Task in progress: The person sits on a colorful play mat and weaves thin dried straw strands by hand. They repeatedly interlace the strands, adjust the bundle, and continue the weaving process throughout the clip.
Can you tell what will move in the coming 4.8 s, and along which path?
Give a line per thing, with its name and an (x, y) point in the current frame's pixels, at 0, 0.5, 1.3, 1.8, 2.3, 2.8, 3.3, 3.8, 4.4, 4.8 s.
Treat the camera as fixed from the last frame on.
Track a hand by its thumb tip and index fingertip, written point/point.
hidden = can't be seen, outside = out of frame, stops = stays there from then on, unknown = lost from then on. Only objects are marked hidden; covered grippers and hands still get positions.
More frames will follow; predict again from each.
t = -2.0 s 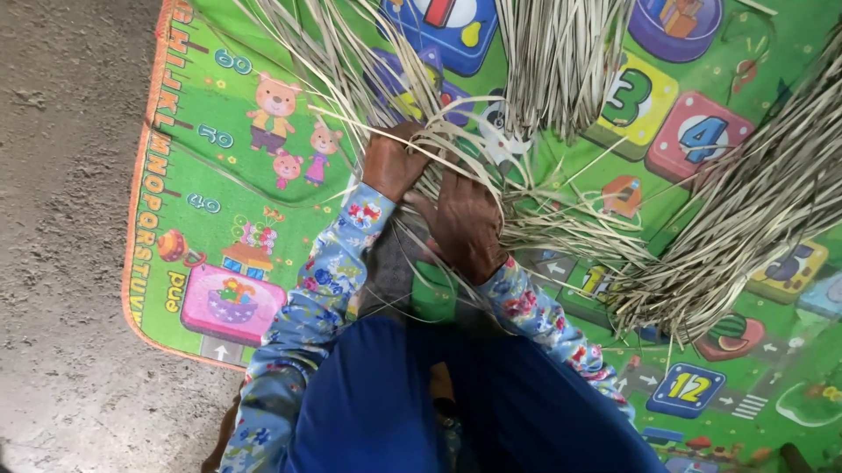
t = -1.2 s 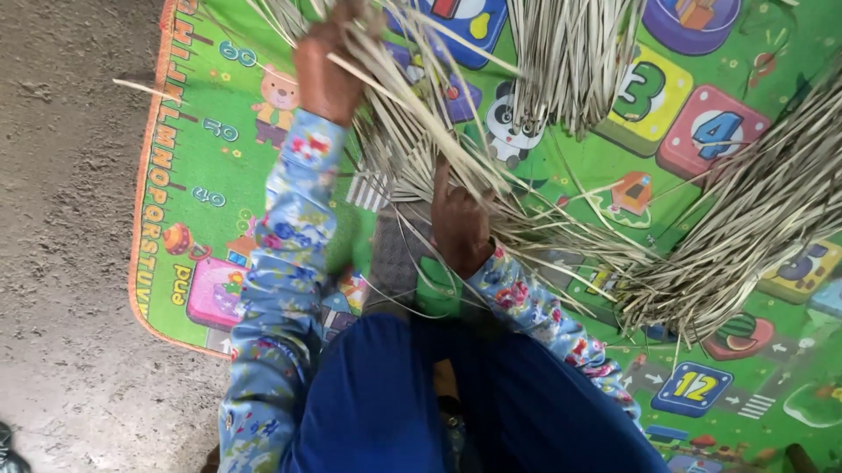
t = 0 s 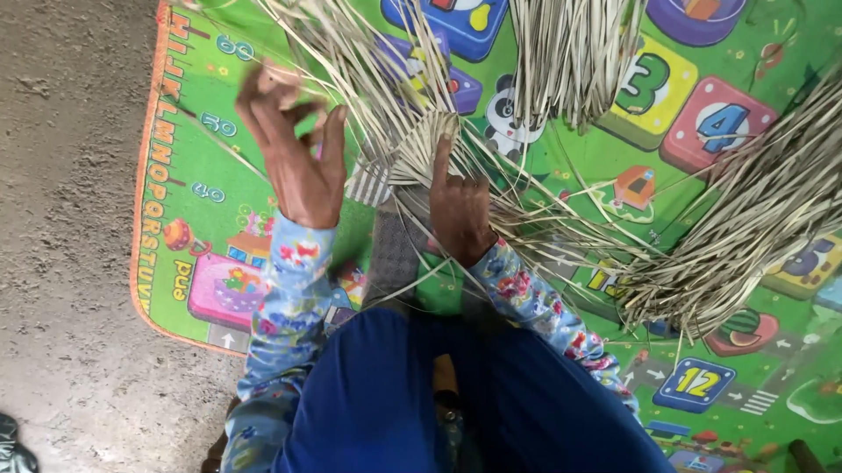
partly woven straw piece: (424, 145) (427, 142) (436, 134) (437, 132) (430, 122) (432, 110) (430, 109) (430, 109) (420, 109) (427, 118)
left hand: (348, 106)/(300, 79) (411, 141)/(397, 137) (440, 127)/(426, 122) (439, 135)/(417, 122) (426, 136)/(392, 99) (426, 115)/(380, 84) (418, 113)/(390, 115) (410, 95)/(389, 126) (417, 192)/(418, 130) (455, 141)/(482, 111)
right hand: (445, 187)/(446, 138) (445, 186)/(445, 139) (402, 228)/(440, 154) (436, 190)/(442, 156) (447, 184)/(443, 154) (433, 172)/(432, 135) (440, 181)/(432, 138) (463, 215)/(461, 177) (459, 223)/(457, 170) (438, 177)/(476, 113)

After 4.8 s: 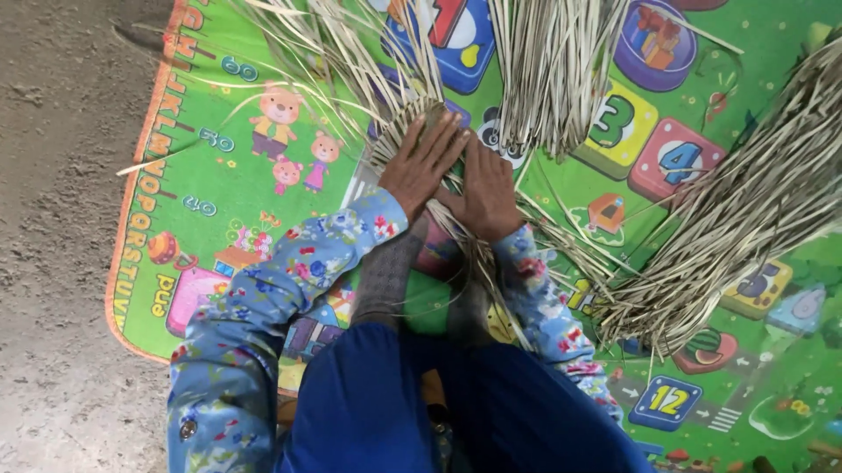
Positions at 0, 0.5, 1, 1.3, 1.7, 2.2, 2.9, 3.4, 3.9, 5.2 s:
partly woven straw piece: (421, 138) (424, 133) (422, 147) (415, 139) (421, 155) (413, 160) (429, 149) (466, 169) (480, 160) (450, 152)
left hand: (445, 161)/(472, 133) (449, 169)/(475, 141) (455, 171)/(473, 158) (443, 178)/(470, 162) (480, 191)/(486, 191) (461, 223)/(486, 190) (506, 205)/(513, 188) (527, 186)/(534, 182) (519, 185)/(527, 183) (495, 171)/(505, 170)
right hand: (429, 193)/(465, 136) (428, 229)/(472, 162) (502, 214)/(499, 164) (610, 235)/(613, 180) (532, 175)/(535, 159) (492, 158)/(496, 148) (513, 147)/(518, 142) (596, 153)/(594, 153) (583, 147)/(588, 140) (580, 127)/(580, 123)

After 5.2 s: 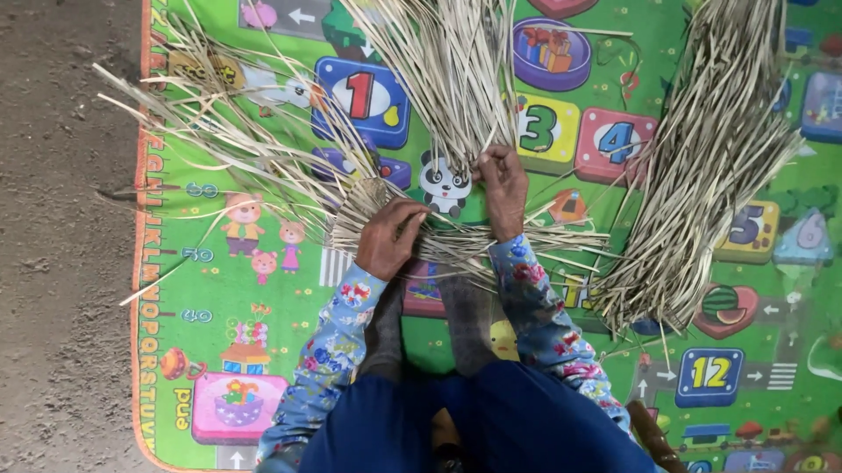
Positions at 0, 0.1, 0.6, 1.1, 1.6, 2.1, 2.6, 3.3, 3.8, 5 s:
partly woven straw piece: (372, 213) (372, 213) (364, 212) (364, 212) (359, 216) (359, 216) (359, 216) (360, 214) (364, 210) (354, 210)
single straw strand: hidden hidden (429, 161) (424, 193) (375, 181) (292, 172) (323, 177) (269, 209) (300, 251) (254, 263)
left hand: (422, 215)/(430, 211) (425, 216)/(431, 213) (417, 212)/(428, 200) (427, 211)/(423, 200) (405, 203)/(404, 197) (290, 184)/(294, 177) (176, 189)/(175, 174) (344, 228)/(330, 208) (362, 227)/(362, 228) (340, 221)/(337, 221)
right hand: (484, 155)/(484, 151) (477, 161)/(477, 156) (445, 195)/(440, 189) (433, 205)/(427, 199) (423, 204)/(416, 200) (453, 188)/(448, 184) (484, 174)/(480, 172) (367, 229)/(364, 227) (373, 221)/(369, 222) (397, 164)/(385, 148)

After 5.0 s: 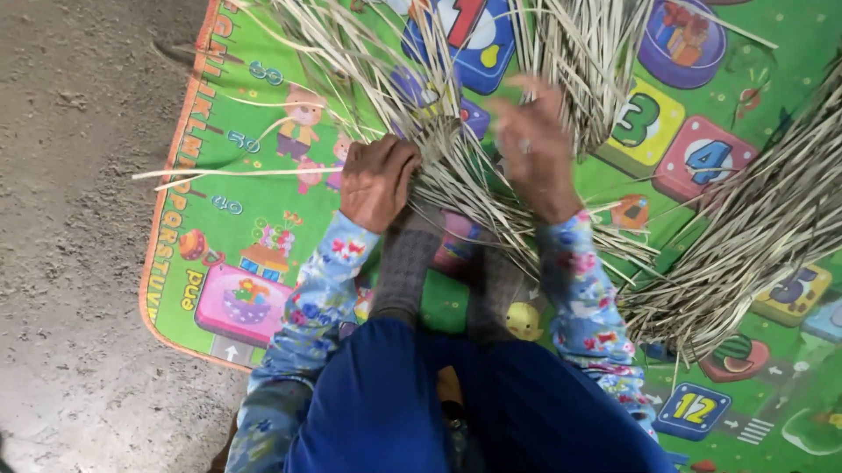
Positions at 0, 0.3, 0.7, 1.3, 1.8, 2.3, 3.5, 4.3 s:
partly woven straw piece: (434, 147) (429, 156) (423, 155) (428, 144) (423, 137) (424, 138) (426, 139) (418, 142)
single straw strand: (316, 171) (314, 160) (316, 162) (321, 123) (324, 108) stops
left hand: (416, 154)/(413, 153) (422, 146)/(419, 145) (405, 141)/(403, 137) (409, 139)/(400, 132) (399, 127)/(396, 134) (391, 128)/(391, 137) stops
right hand: (507, 110)/(506, 88) (433, 147)/(427, 140) (439, 125)/(439, 121) (444, 117)/(442, 113) (432, 121)/(441, 89) (425, 146)/(450, 87) (423, 134)/(449, 75) (404, 152)/(396, 124)

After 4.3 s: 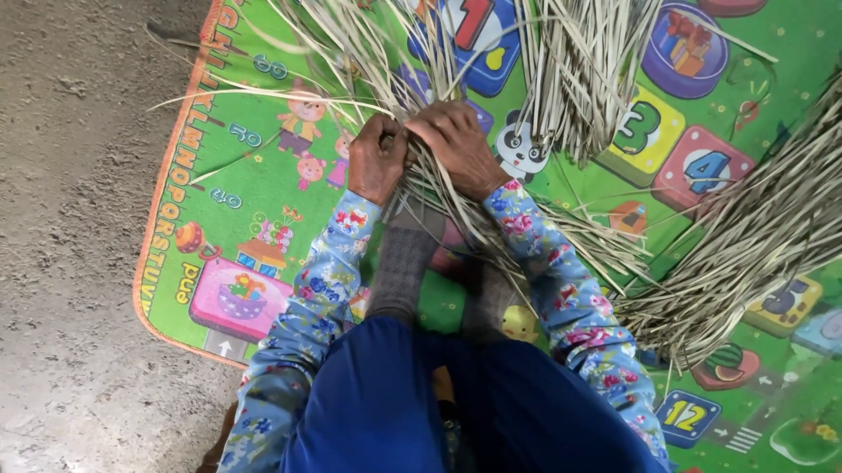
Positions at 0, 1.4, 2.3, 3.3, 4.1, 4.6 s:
left hand: (397, 129)/(398, 132) (410, 133)/(413, 123) (406, 129)/(412, 127) (415, 138)/(420, 134) (413, 136)/(420, 127) (416, 132)/(421, 123)
right hand: (410, 149)/(403, 121) (423, 147)/(408, 144) (436, 144)/(426, 132) (437, 148)/(425, 143) (471, 119)/(446, 95) (447, 116)/(456, 113)

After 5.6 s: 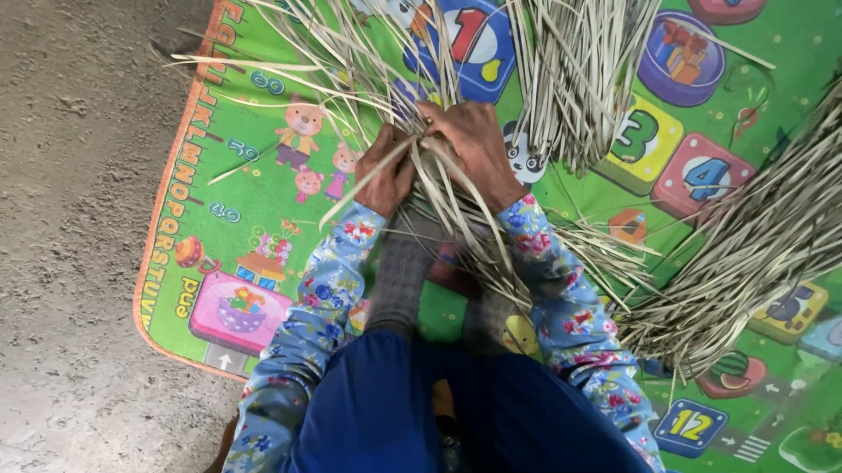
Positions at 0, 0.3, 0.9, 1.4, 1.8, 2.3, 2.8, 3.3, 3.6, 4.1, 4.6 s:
partly woven straw piece: (424, 142) (421, 148) (425, 147) (426, 148) (425, 144) (430, 142) (427, 148) (432, 150) (430, 151) (440, 152) (444, 160)
left hand: (419, 148)/(419, 147) (410, 145)/(419, 141) (413, 152)/(423, 145) (411, 150)/(423, 139) (415, 149)/(422, 140) (423, 143)/(427, 141) (425, 150)/(428, 141) (434, 143)/(436, 129) (435, 147)/(434, 132) (434, 147)/(429, 139) (420, 133)/(422, 141)
right hand: (431, 132)/(416, 114) (428, 157)/(424, 150) (437, 136)/(421, 123) (433, 137)/(420, 118) (431, 140)/(421, 135) (439, 135)/(429, 130) (443, 150)/(436, 149) (458, 154)/(449, 144) (445, 151)/(438, 148) (458, 114)/(445, 89) (490, 134)/(483, 131)

